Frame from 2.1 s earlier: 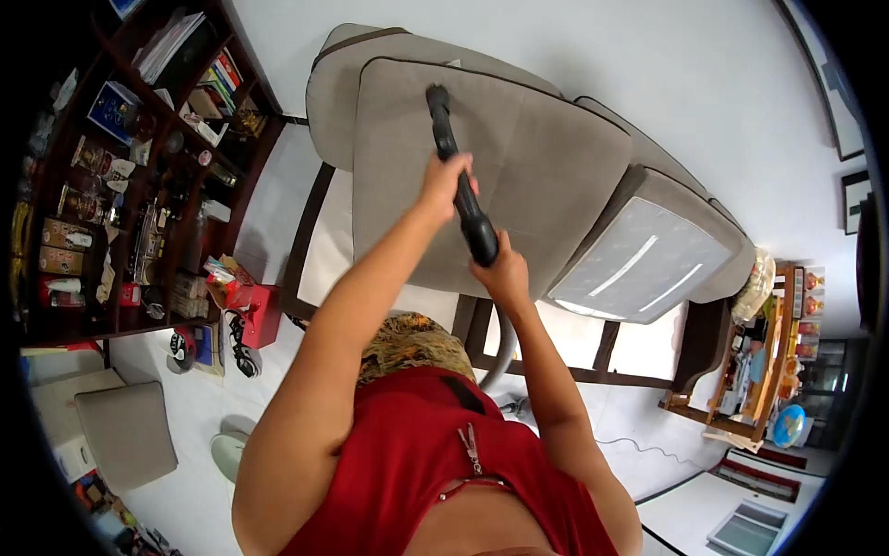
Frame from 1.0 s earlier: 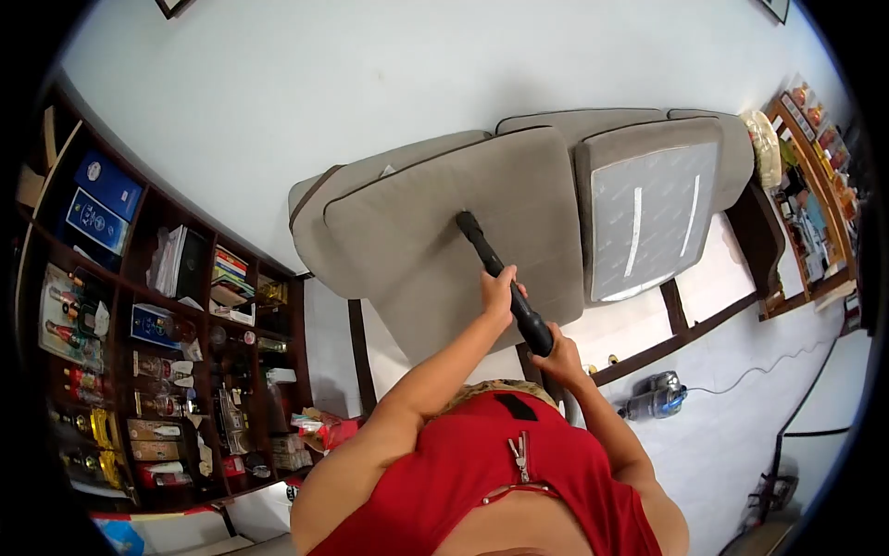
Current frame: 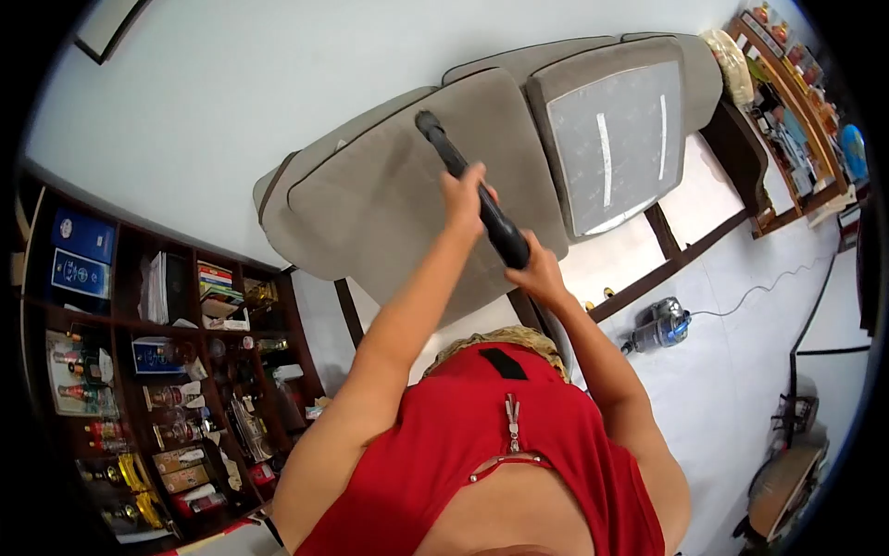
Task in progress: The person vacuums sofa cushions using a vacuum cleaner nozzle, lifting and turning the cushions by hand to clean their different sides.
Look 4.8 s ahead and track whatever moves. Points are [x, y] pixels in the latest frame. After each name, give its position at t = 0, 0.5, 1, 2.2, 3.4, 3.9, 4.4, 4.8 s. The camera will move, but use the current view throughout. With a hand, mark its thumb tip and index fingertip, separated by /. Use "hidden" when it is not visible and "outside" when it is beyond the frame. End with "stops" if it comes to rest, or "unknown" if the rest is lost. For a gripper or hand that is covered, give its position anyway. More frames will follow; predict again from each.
black vacuum wand with nozzle and hose: [475, 190] [491, 211] [519, 282] [528, 264] [561, 247] [536, 128] [562, 206] [581, 230]
left hand: [481, 165]/[476, 177] [497, 189]/[485, 194] [528, 261]/[514, 263] [532, 241]/[519, 244] [559, 223]/[549, 230] [525, 92]/[522, 103] [567, 186]/[556, 193] [583, 205]/[573, 214]
right hand: [507, 269]/[516, 239] [514, 282]/[524, 257] [536, 342]/[546, 318] [540, 325]/[551, 303] [586, 302]/[590, 281] [565, 191]/[570, 167] [587, 270]/[592, 250] [609, 290]/[612, 269]

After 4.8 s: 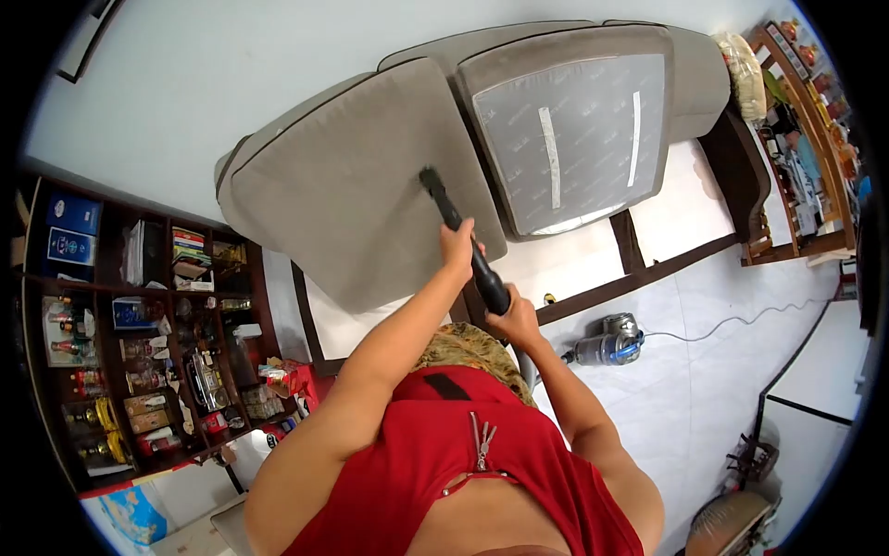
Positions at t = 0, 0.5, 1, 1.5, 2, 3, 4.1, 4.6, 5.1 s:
black vacuum wand with nozzle and hose: [468, 245] [432, 127] [466, 218] [469, 182] [463, 141] [490, 145] [518, 251] [460, 220] [463, 269]
left hand: [472, 218]/[463, 226] [435, 93]/[424, 99] [482, 213]/[464, 207] [485, 167]/[466, 164] [476, 126]/[460, 123] [503, 127]/[479, 116] [533, 245]/[512, 237] [472, 210]/[453, 206] [475, 264]/[458, 258]
right hand: [489, 315]/[502, 292] [447, 194]/[465, 171] [480, 295]/[495, 276] [486, 267]/[502, 242] [472, 221]/[490, 198] [503, 229]/[516, 207] [526, 323]/[539, 304] [486, 288]/[498, 267] [491, 342]/[499, 318]

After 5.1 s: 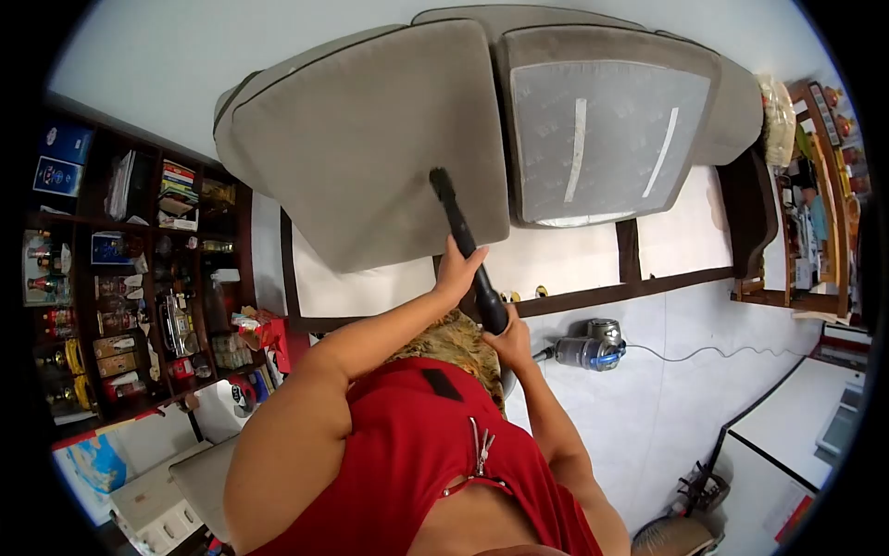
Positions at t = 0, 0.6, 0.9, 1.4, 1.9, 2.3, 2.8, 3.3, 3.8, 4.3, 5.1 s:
black vacuum wand with nozzle and hose: [469, 250] [379, 161] [304, 160] [188, 129] [187, 108] [220, 77] [268, 38] outside [405, 40] [248, 155] [546, 296]
large grey sofa seat cushion: [381, 146] [381, 146] [381, 146] [381, 146] [381, 146] [381, 146] [381, 146] [381, 146] [389, 146] [368, 162] [366, 200]
left hand: [484, 248]/[466, 237] [377, 128]/[365, 113] [290, 137]/[292, 129] [205, 147]/[224, 139] [237, 160]/[274, 128] [296, 129]/[329, 95] [385, 95]/[412, 69] [362, 115]/[360, 107] [287, 84]/[278, 78] [255, 125]/[252, 117] [238, 216]/[229, 206]
right hand: [486, 332]/[498, 309] [393, 243]/[420, 213] [334, 243]/[344, 184] [213, 158]/[195, 116] [211, 125]/[195, 95] [254, 90]/[235, 61] [310, 53]/[285, 21] [436, 31]/outside [424, 166]/[433, 73] [297, 235]/[247, 170] [596, 455]/[620, 427]

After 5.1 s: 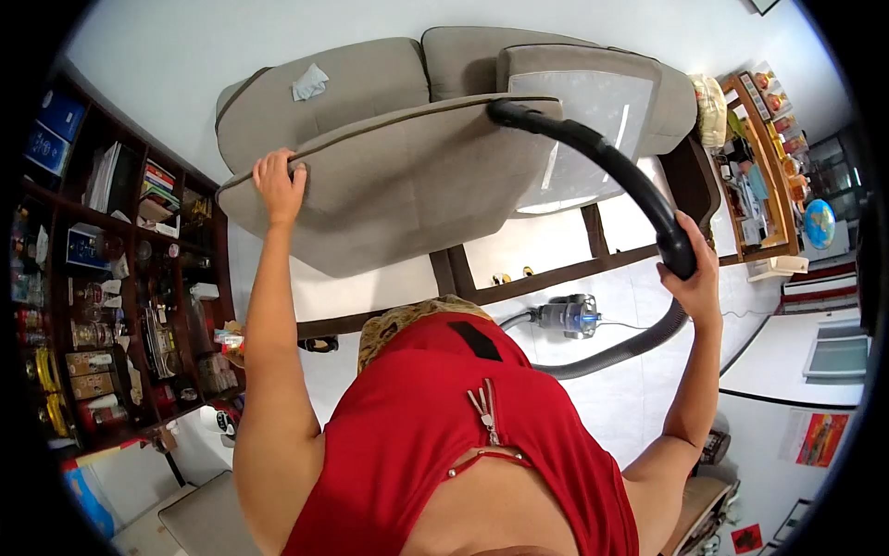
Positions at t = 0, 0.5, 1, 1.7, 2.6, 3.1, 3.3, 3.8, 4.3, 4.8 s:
black vacuum wand with nozzle and hose: [614, 163] [560, 248] [654, 267] [598, 354] [618, 357] [318, 372] [439, 336] [349, 339] [306, 362] [268, 396]
large grey sofa seat cushion: [389, 181] [397, 191] [399, 198] [413, 234] [419, 230] [410, 236] [410, 227] [412, 236] [414, 239] [418, 232]
left hand: [299, 166]/[291, 155] [306, 197]/[294, 176] [300, 225]/[294, 202] [290, 284]/[272, 274] [276, 292]/[252, 278] [258, 287]/[239, 264] [256, 284]/[238, 262] [260, 300]/[240, 275] [258, 293]/[240, 267] [262, 292]/[243, 261]
right hand: [666, 267]/[677, 214] [629, 356]/[641, 308] [651, 385]/[687, 335] [631, 449]/[656, 409] [639, 469]/[678, 421] [438, 477]/[389, 432] [526, 490]/[546, 425] [463, 487]/[435, 427] [427, 488]/[368, 440] [378, 486]/[307, 447]

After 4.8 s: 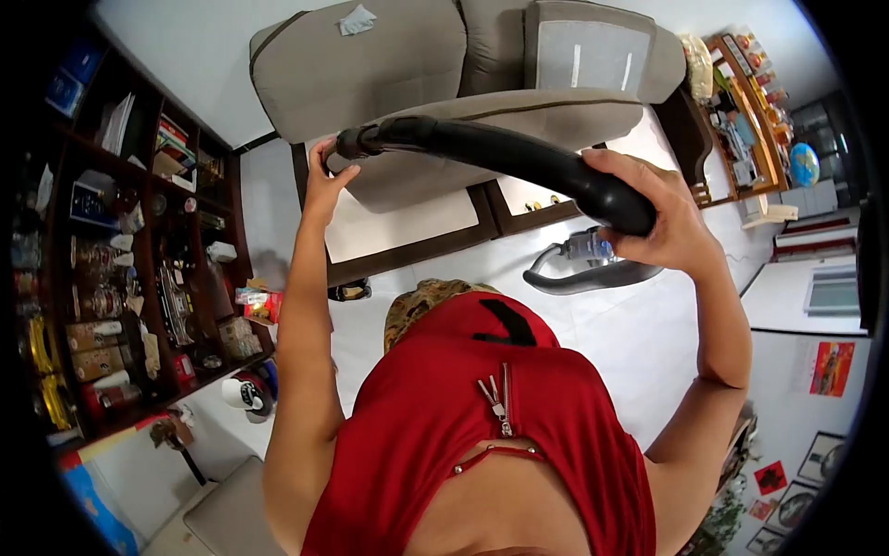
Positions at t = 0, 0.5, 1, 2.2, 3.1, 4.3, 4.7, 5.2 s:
black vacuum wand with nozzle and hose: [500, 150] [669, 135] [731, 152] [698, 152] [712, 122] [718, 106] [690, 122] [706, 118]
large grey sofa seat cushion: [479, 142] [484, 141] [522, 121] [515, 112] [548, 120] [541, 100] stops
left hand: [357, 168]/[334, 140] [354, 155]/[354, 121] [451, 130]/[448, 87] [456, 84]/[457, 51] [534, 106]/[532, 64] [525, 88]/[528, 53] [511, 72]/[510, 37] [524, 74]/[511, 37]
right hand: [616, 232]/[587, 156] [709, 228]/[714, 164] [738, 220]/[751, 182] [692, 208]/[707, 183] [730, 188]/[735, 148] [732, 170]/[737, 140] [701, 185]/[704, 160] [718, 178]/[723, 152]

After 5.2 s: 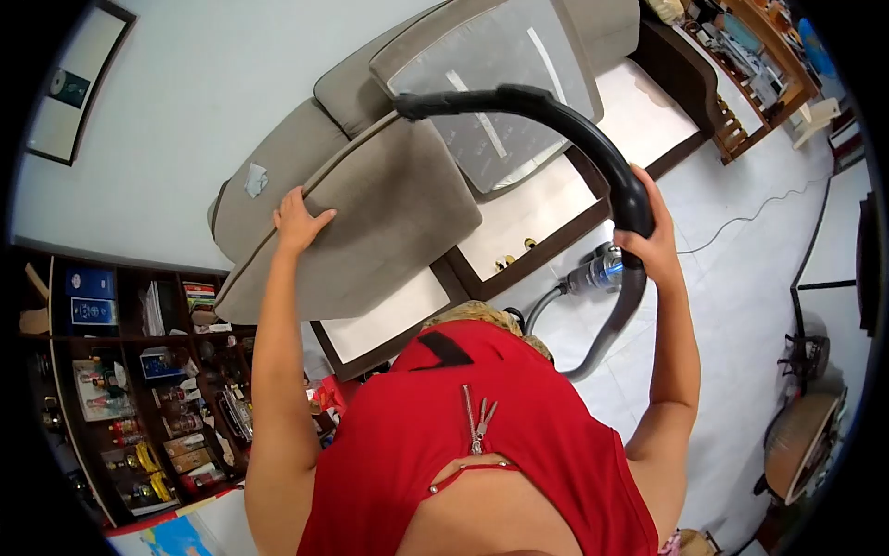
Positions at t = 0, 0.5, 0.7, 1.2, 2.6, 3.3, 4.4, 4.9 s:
black vacuum wand with nozzle and hose: [563, 121] [580, 146] [572, 129] [569, 200] [579, 187] [336, 180] [319, 199] [200, 197]
large grey sofa seat cushion: [364, 225] [365, 224] [373, 225] [383, 218] [371, 231] [295, 260] [266, 282] [278, 273]
left hand: [329, 215]/[301, 184] [349, 204]/[322, 171] [367, 177]/[352, 156] [373, 157]/[361, 138] [303, 160]/[299, 154] [185, 289]/[180, 287] [166, 304]/[169, 301] [174, 295]/[176, 289]
right hand: [621, 234]/[630, 165] [626, 248]/[633, 192] [621, 225]/[624, 169] [602, 271]/[604, 225] [611, 276]/[619, 225] [462, 261]/[426, 178] [416, 271]/[385, 190] [285, 241]/[249, 173]

